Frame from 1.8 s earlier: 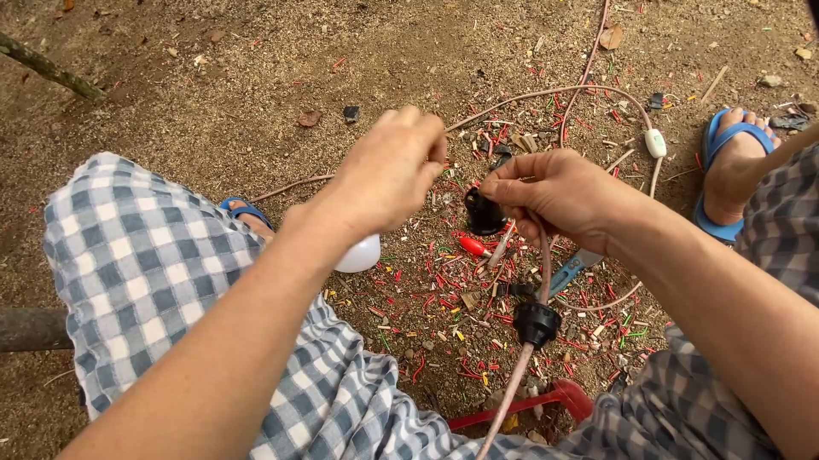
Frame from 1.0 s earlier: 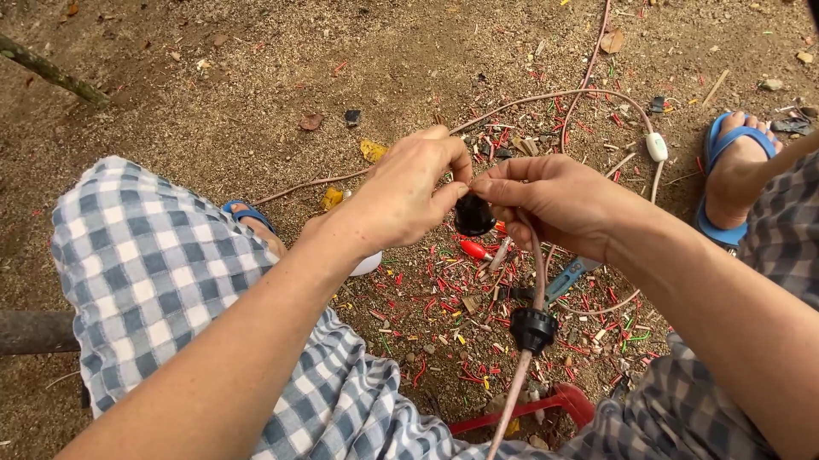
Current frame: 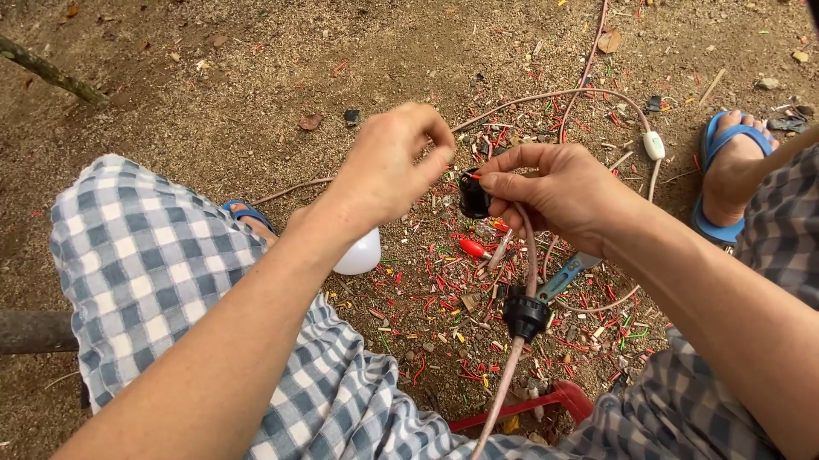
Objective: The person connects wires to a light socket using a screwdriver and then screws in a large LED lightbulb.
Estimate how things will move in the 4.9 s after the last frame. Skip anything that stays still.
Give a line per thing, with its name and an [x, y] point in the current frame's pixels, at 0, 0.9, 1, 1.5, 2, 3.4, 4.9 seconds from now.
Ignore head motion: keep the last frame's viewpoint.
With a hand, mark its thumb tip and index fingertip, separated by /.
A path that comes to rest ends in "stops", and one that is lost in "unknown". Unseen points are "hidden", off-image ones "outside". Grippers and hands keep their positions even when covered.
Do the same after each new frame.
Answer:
black light socket: [475, 194] [474, 161] [474, 163] [473, 164] [470, 165] [479, 179] [478, 183]
left hand: [437, 155]/[442, 146] [498, 184]/[489, 176] [498, 184]/[488, 180] [491, 188]/[479, 183] [489, 191]/[479, 182] [502, 207]/[489, 202] [466, 160]/[464, 162]
right hand: [492, 178]/[486, 174] [496, 156]/[493, 151] [494, 158]/[496, 154] [499, 168]/[497, 167] [498, 168]/[496, 171] [509, 188]/[508, 183] [497, 167]/[492, 165]

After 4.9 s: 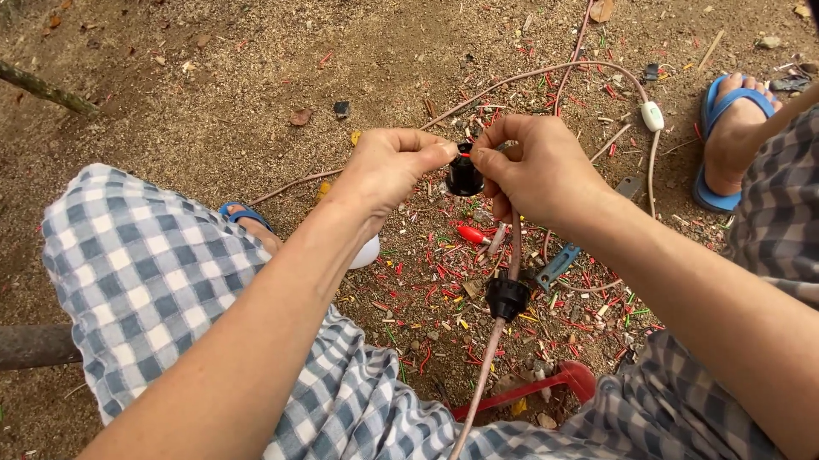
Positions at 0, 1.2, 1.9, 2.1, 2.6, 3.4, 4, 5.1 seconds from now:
black light socket: [465, 174] [466, 174] [463, 211] [478, 220] [477, 208] [468, 188] [466, 174] [468, 177]
pinkish electrical cord with black socket cap: [514, 262] [522, 269] [542, 283] [549, 287] [535, 286] [527, 275] [528, 268] [519, 278]
left hand: [450, 152]/[449, 153] [452, 161]/[452, 177] [445, 164]/[448, 162] [406, 146]/[414, 146] [455, 181]/[457, 200] [424, 162]/[430, 158] [474, 199]/[473, 189] [472, 201]/[476, 185]
right hand: [482, 157]/[477, 155] [483, 172]/[471, 167] [475, 185]/[480, 198] [482, 197]/[478, 204] [474, 200]/[479, 207] [482, 172]/[479, 164] [486, 161]/[485, 155] [498, 170]/[496, 171]

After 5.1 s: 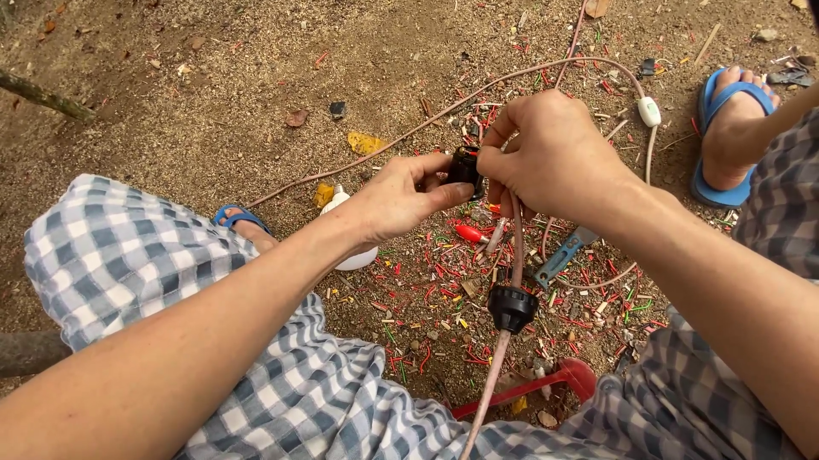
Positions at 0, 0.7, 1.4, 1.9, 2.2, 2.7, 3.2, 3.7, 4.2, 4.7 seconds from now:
black light socket: [465, 169] [460, 166] [458, 164] [462, 152] [461, 151] [466, 163] [463, 178] [466, 181] [467, 181] [462, 176]
pinkish electrical cord with black socket cap: [517, 271] [518, 269] [508, 271] [505, 277] [503, 287] [499, 299] stops
left hand: [469, 193]/[473, 177] [466, 192]/[467, 179] [467, 194]/[474, 167] [481, 173]/[470, 139] [478, 172]/[470, 130] [463, 183]/[473, 139] [449, 210]/[457, 158] [398, 176]/[415, 154] [401, 150]/[411, 140] [425, 140]/[418, 141]
right hand: [495, 161]/[494, 162] [493, 166]/[490, 164] [482, 161]/[483, 164] [484, 138]/[481, 152] [482, 149]/[474, 164] [480, 165]/[482, 171] [477, 180]/[470, 182] [479, 183]/[475, 184] [482, 185]/[482, 185] [476, 180]/[477, 180]

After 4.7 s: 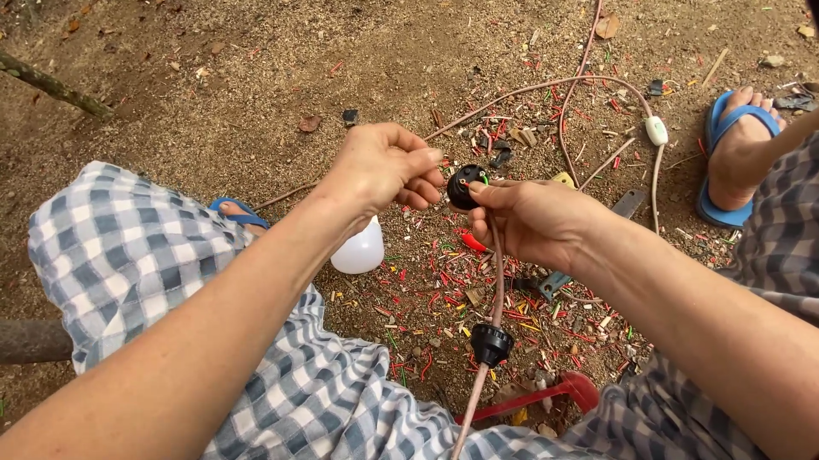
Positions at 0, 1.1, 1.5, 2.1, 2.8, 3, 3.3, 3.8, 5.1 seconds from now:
left hand: [433, 151]/[425, 151] [451, 185]/[463, 178] [445, 181]/[462, 150] [446, 184]/[475, 143] [447, 183]/[475, 139] [450, 185]/[477, 140] [451, 186]/[469, 144] [453, 185]/[479, 147] [455, 184]/[470, 144]

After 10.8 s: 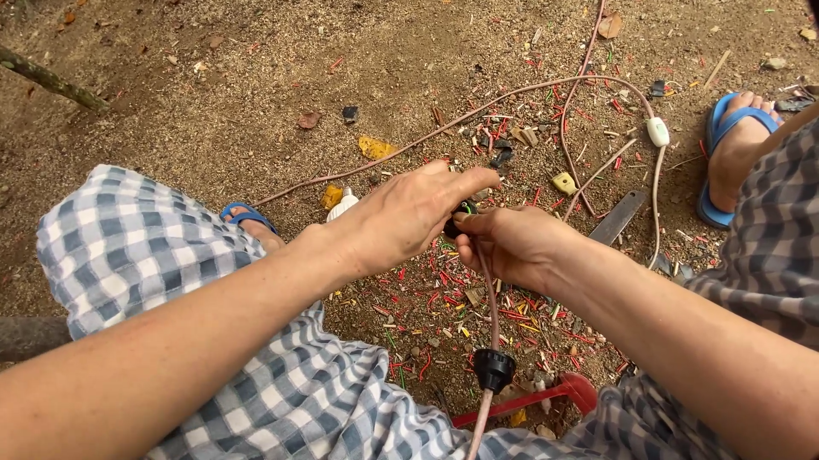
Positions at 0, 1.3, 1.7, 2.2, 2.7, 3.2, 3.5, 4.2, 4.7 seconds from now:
black light socket: [458, 220] [446, 173] [421, 160] [429, 155] [434, 151] [404, 187] [393, 188] [396, 190] [402, 191]
pinkish electrical cord with black socket cap: [495, 332] [468, 290] [460, 280] [478, 287] [481, 288] [453, 291] [442, 285] [440, 291] [445, 292]
clear tester screwdriver: hidden hidden [487, 191] [487, 191] [485, 163] [418, 46] [414, 126] [417, 136] [413, 142]
left hand: [443, 209]/[497, 178] [441, 174]/[439, 159] [399, 154]/[407, 149] [412, 125]/[423, 141] [416, 120]/[427, 137] [391, 163]/[412, 179] [384, 163]/[403, 171] [385, 169]/[404, 175] [395, 172]/[406, 180]
right hand: [465, 221]/[466, 223] [496, 158]/[476, 189] [508, 225]/[510, 229] [538, 209]/[538, 191] [535, 179]/[555, 170] [491, 58]/[474, 67] [459, 145]/[446, 134] [454, 154]/[441, 142] [457, 157]/[447, 150]

